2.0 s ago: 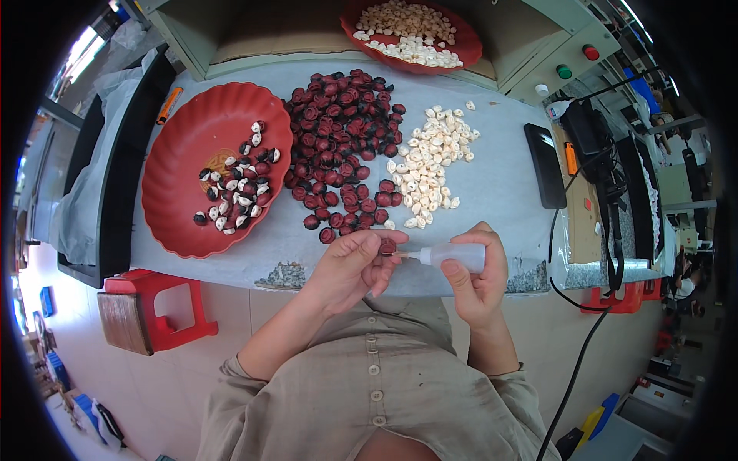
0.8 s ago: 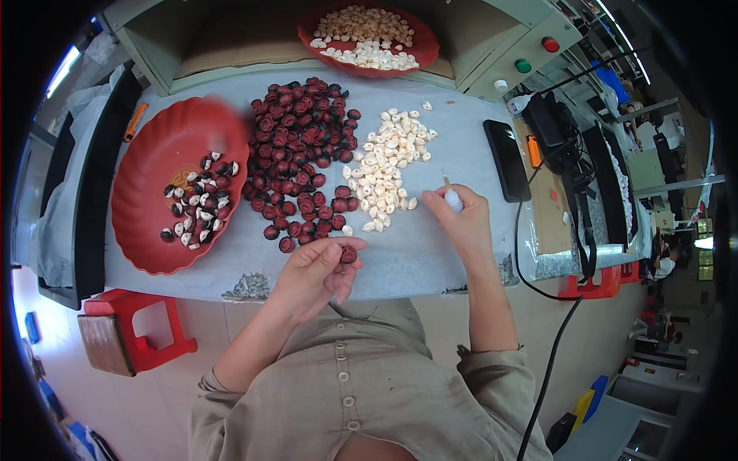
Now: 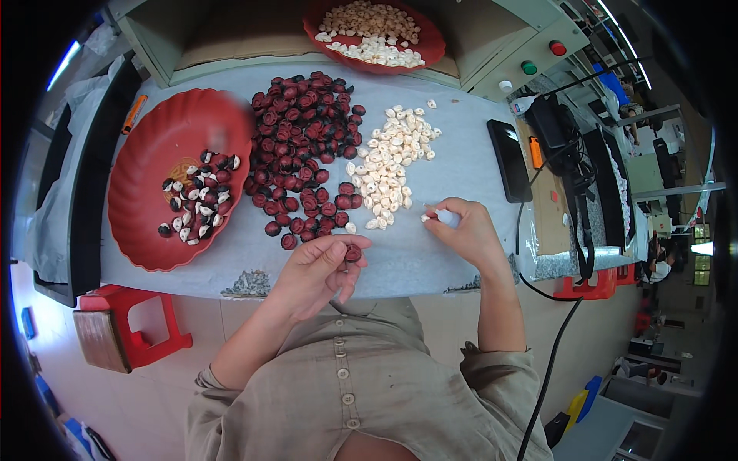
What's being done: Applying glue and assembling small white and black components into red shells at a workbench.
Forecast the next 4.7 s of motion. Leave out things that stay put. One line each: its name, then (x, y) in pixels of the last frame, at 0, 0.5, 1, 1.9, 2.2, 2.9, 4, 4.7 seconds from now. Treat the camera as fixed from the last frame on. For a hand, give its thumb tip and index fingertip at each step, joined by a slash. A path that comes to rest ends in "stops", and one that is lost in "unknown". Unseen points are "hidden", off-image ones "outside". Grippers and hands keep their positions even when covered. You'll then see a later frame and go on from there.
translucent glue bottle: (446, 217) (427, 240) (401, 245) (445, 246) (445, 245) (444, 240) (432, 242) (415, 254)
dark red round shell: (352, 252) (359, 248) (359, 254) (363, 260) (364, 261) hidden hidden hidden
small white insert: (424, 218) (390, 248) (361, 253) (359, 266) (361, 266) hidden hidden hidden
dark red round shell: (288, 241) (288, 241) (288, 241) (288, 241) (288, 241) (288, 241) (340, 232) (334, 246)
left hand: (338, 241)/(366, 243) (345, 234)/(372, 243) (350, 236)/(376, 244) (368, 265)/(380, 257) (370, 265)/(381, 262) (235, 227)/(235, 214) (326, 234)/(342, 215) (313, 248)/(334, 229)
right hand: (433, 223)/(435, 214) (399, 255)/(400, 239) (373, 261)/(374, 246) (431, 249)/(436, 237) unknown

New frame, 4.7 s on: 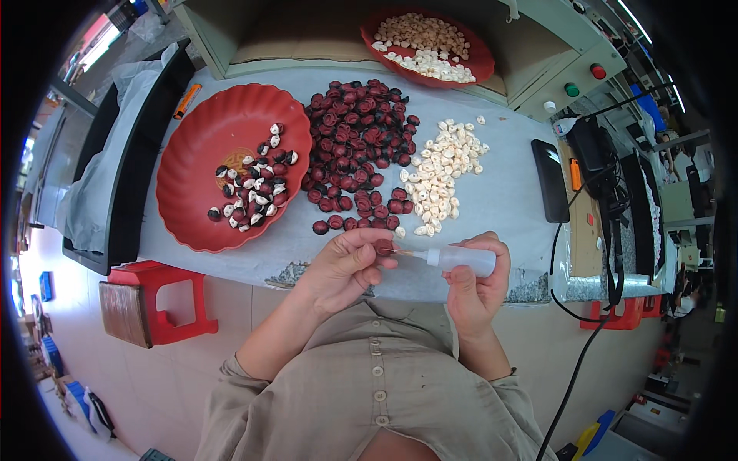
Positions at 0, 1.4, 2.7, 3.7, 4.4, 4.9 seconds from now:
translucent glue bottle: (461, 260) (452, 277) (455, 255) (460, 253) (477, 240) (461, 220)
dark red round shell: (384, 247) (384, 252) (385, 255) hidden (383, 267) (389, 268)
right hand: (457, 267)/(469, 247) (431, 284)/(458, 261) (458, 256)/(461, 243) (444, 261)/(458, 237) (473, 241)/(475, 227) (445, 217)/(452, 212)

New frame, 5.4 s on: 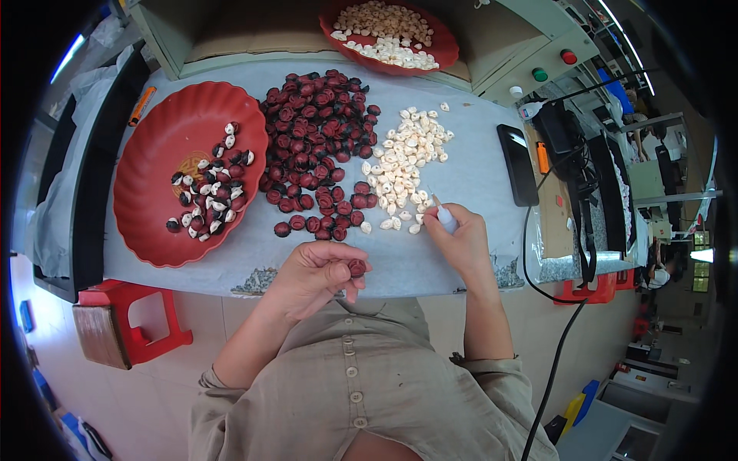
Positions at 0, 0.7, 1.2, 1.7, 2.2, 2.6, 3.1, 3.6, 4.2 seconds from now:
translucent glue bottle: (445, 218) (437, 219) (426, 240) (406, 256) (396, 266) (397, 263) (404, 248) (454, 228) (449, 229)
dark red round shell: (356, 267) (361, 259) (364, 253) (364, 256) (363, 259) (362, 258) (362, 252) (363, 253) (297, 243)
small white insert: (420, 218) (418, 213) (392, 243) (369, 254) (367, 257) (366, 254) (364, 248) (363, 249) (295, 237)
right hand: (430, 217)/(431, 214) (427, 217)/(429, 205) (400, 248)/(396, 235) (379, 264)/(374, 248) (384, 267)/(376, 251) (376, 266)/(374, 250) (375, 255)/(375, 246) (443, 223)/(443, 205) (443, 230)/(449, 210)

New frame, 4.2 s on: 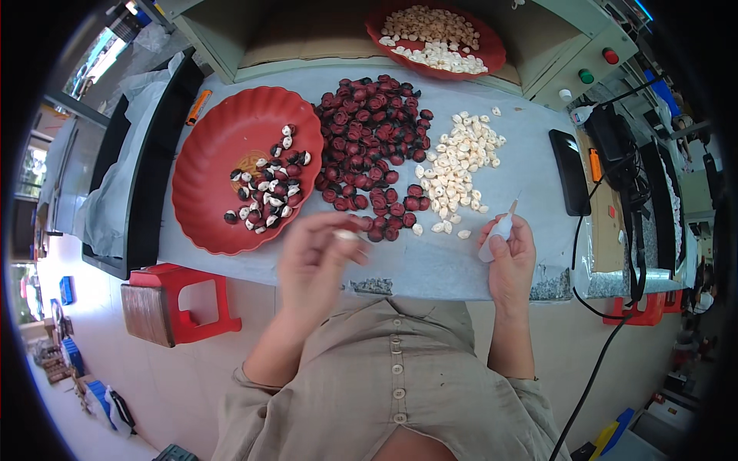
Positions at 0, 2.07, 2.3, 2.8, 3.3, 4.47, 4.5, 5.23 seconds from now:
translucent glue bottle: (498, 235) (462, 273) (461, 274) (460, 274) (459, 283) (465, 264) (465, 264) (501, 239)
left hand: (348, 236)/(345, 215) (378, 248)/(397, 233) (379, 249)/(396, 231) (378, 249)/(396, 231) (380, 249)/(396, 231) (380, 251)/(398, 237) stops
right hand: (492, 236)/(499, 216) (450, 278)/(465, 261) (447, 281)/(465, 262) (445, 281)/(466, 260) (441, 290)/(466, 267) (460, 268)/(467, 254) (460, 267)/(467, 253) (504, 243)/(507, 223)

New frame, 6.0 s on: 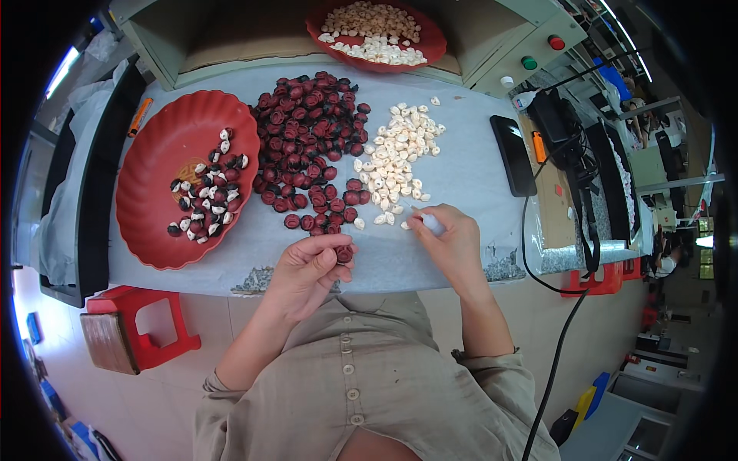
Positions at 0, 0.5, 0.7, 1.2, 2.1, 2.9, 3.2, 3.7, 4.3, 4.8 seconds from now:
translucent glue bottle: (431, 222) (432, 254) (432, 252) (413, 245) (388, 251) (402, 254) (400, 247) (403, 247) (412, 244) (426, 233)
small white insert: (406, 225) (407, 250) (408, 250) (384, 248) (357, 252) (346, 253) (343, 254) (339, 257) hidden hidden
dark red round shell: (292, 221) (292, 221) (292, 221) (292, 221) (292, 221) (292, 221) (292, 221) (292, 221) (292, 221) (308, 223)
left hand: (328, 252)/(343, 236) (328, 252)/(344, 236) (328, 252)/(344, 238) (341, 248)/(356, 233) (360, 259)/(361, 231) (345, 251)/(356, 235) (337, 249)/(350, 235) (336, 253)/(349, 244) (229, 210)/(231, 193) (307, 232)/(308, 218)
right hand: (418, 222)/(423, 216) (417, 255)/(418, 247) (416, 252)/(417, 244) (387, 260)/(390, 243) (365, 261)/(367, 252) (373, 261)/(372, 251) (374, 250)/(373, 246) (376, 252)/(375, 249) (385, 252)/(385, 244) (434, 229)/(427, 214)

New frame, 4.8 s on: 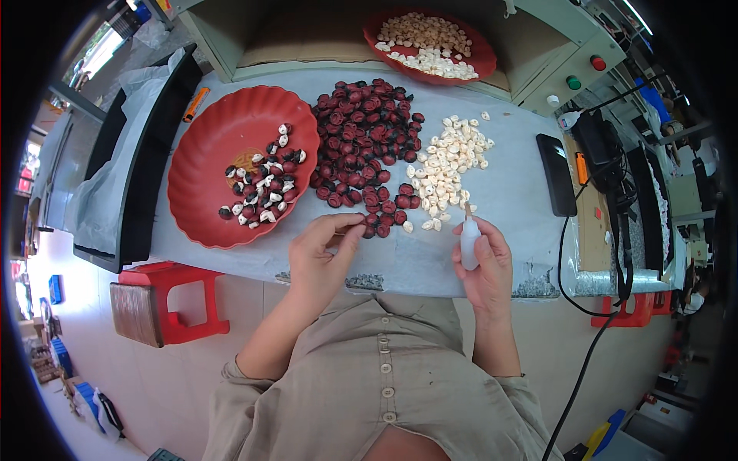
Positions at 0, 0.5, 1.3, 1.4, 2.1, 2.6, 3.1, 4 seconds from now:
translucent glue bottle: (469, 242) (490, 248) (459, 262) (461, 263) (459, 272) (461, 279) (476, 265) (467, 259)
dark red round shell: (359, 221) (404, 246) (392, 247) (392, 247) (392, 248) (393, 248) (394, 250) (397, 256)
left hand: (356, 229)/(359, 216) (389, 243)/(403, 233) (374, 242)/(397, 232) (374, 242)/(397, 233) (372, 246)/(395, 235) (375, 245)/(397, 235) (377, 247)/(399, 237) (380, 254)/(399, 244)
right hand: (478, 239)/(471, 224) (491, 253)/(494, 230) (450, 269)/(464, 245) (450, 269)/(464, 247) (442, 278)/(464, 251) (440, 285)/(466, 259) (462, 272)/(479, 250) (456, 264)/(468, 241)

